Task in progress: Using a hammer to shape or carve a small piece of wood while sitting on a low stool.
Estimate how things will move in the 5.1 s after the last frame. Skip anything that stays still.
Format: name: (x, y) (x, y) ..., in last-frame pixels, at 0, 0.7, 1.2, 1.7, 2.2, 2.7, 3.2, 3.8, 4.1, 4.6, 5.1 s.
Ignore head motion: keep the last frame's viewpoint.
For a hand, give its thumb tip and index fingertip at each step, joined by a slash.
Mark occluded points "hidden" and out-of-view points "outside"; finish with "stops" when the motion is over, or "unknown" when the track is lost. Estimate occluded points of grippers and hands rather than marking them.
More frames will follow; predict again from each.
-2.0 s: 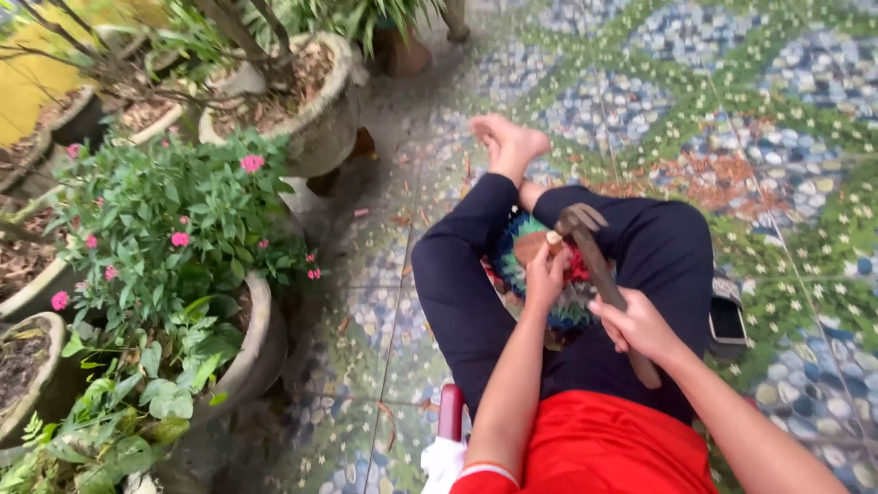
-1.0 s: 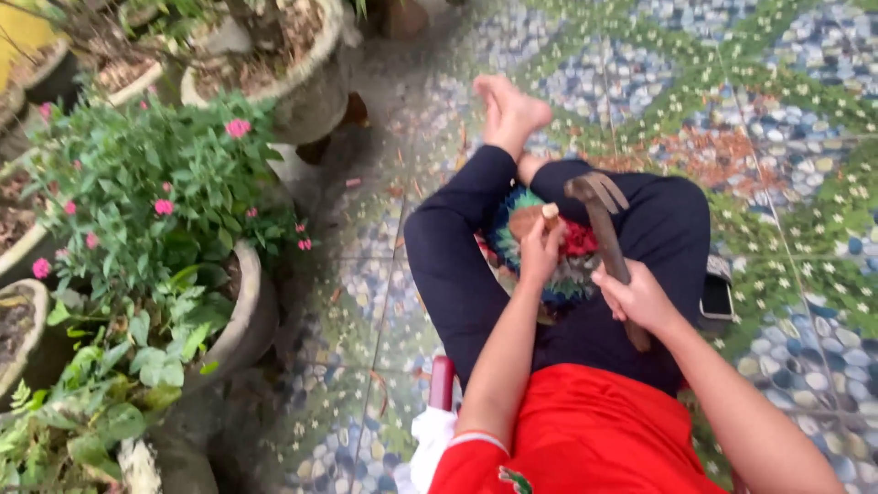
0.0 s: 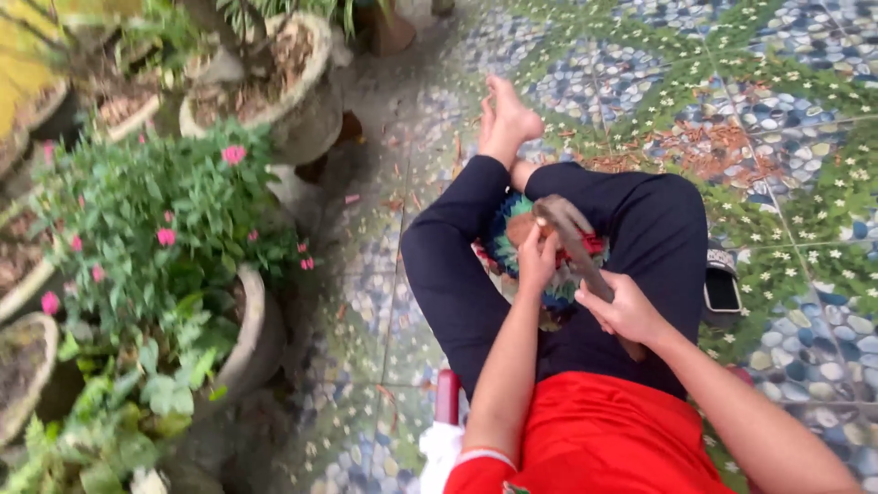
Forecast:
left hand: (554, 235)/(552, 228) (558, 229)/(557, 223) (548, 241)/(551, 226) (552, 239)/(554, 237) (558, 235)/(557, 229) (558, 235)/(558, 234) (557, 233)/(554, 229) (556, 231)/(556, 228) (553, 229)/(552, 223) (538, 244)/(541, 240) (553, 235)/(551, 225)
right hand: (572, 292)/(594, 313) (573, 284)/(595, 311) (572, 300)/(588, 313) (569, 293)/(589, 319) (572, 291)/(584, 310) (571, 289)/(593, 317) (573, 287)/(590, 315) (574, 285)/(588, 309) (570, 285)/(588, 310) (566, 285)/(583, 305) (565, 294)/(578, 304)

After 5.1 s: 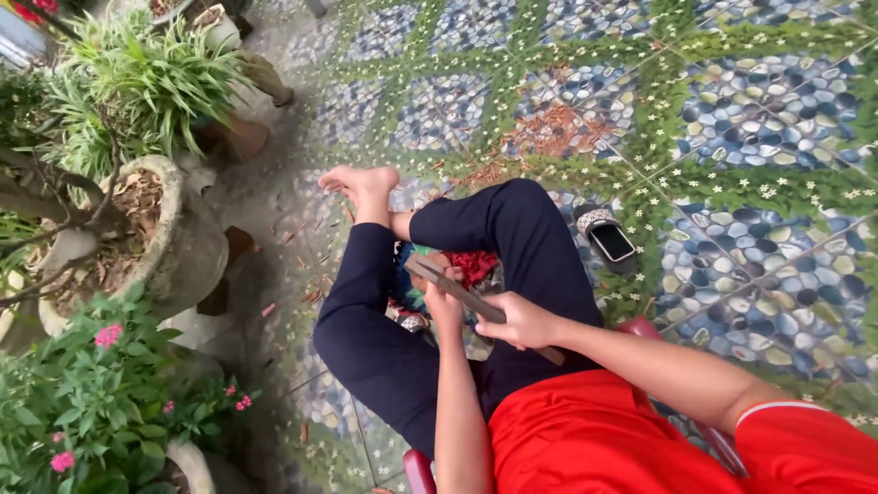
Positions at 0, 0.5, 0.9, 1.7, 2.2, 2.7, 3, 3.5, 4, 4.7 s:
claw hammer with wooden handle: (472, 302) (480, 292) (488, 290) (480, 290) (477, 305) (473, 305) (480, 287) (479, 294) (482, 294) (474, 308)
left hand: (451, 271)/(446, 263) (447, 284)/(442, 265) (449, 276)/(443, 266) (450, 278)/(439, 266) (447, 276)/(466, 291) (454, 269)/(456, 267) (454, 271)/(444, 260) (450, 274)/(458, 273) (453, 276)/(451, 263) (460, 273)/(458, 274)
right hand: (475, 327)/(491, 331) (483, 310)/(497, 320) (484, 312)/(505, 320) (476, 320)/(503, 337) (474, 326)/(500, 335) (478, 329)/(492, 333) (480, 315)/(497, 323) (475, 318)/(493, 327) (482, 318)/(498, 325) (478, 333)/(494, 335)

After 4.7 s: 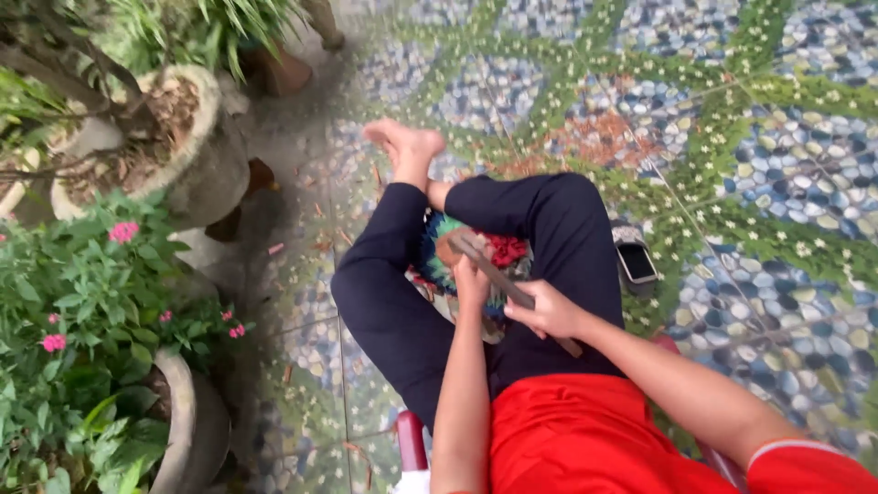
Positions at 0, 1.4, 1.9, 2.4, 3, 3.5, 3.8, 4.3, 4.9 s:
claw hammer with wooden handle: (505, 285) (506, 285) (508, 276) (512, 273) (517, 270) (510, 275) (504, 275) stops
left hand: (489, 251)/(486, 252) (492, 253)/(489, 255) (483, 253)/(486, 244) (481, 250)/(484, 249) (480, 246)/(480, 242) (474, 244)/(471, 237) (477, 247)/(467, 231) (479, 244)/(481, 243) (481, 251)/(485, 246)
right hand: (504, 311)/(519, 316) (501, 301)/(521, 313) (504, 293)/(521, 308) (507, 291)/(519, 301) (509, 290)/(524, 303) (508, 298)/(521, 310) stops

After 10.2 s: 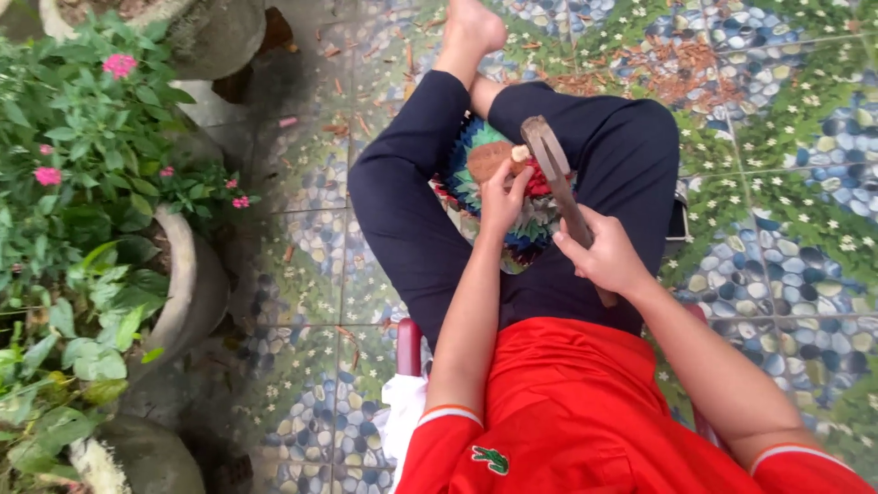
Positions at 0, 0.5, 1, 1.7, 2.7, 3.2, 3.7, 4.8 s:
claw hammer with wooden handle: (568, 206) (562, 208) (559, 198) (580, 192) (563, 199) (555, 199) (557, 208) (549, 206)
small chisel with wooden handle: (519, 159) (513, 159) (513, 163) (531, 174) (516, 162) (510, 164) hidden hidden
left hand: (533, 170)/(531, 166) (529, 168)/(530, 165) (524, 170)/(524, 170) (536, 181)/(535, 181) (526, 170)/(526, 171) (520, 168)/(515, 150) (517, 176)/(521, 168) (512, 180)/(511, 180)
right hand: (557, 231)/(565, 246) (555, 224)/(557, 246) (570, 216)/(559, 239) (584, 199)/(568, 226) (568, 217)/(559, 242) (567, 215)/(552, 237) (561, 224)/(557, 242) (558, 222)/(548, 244)

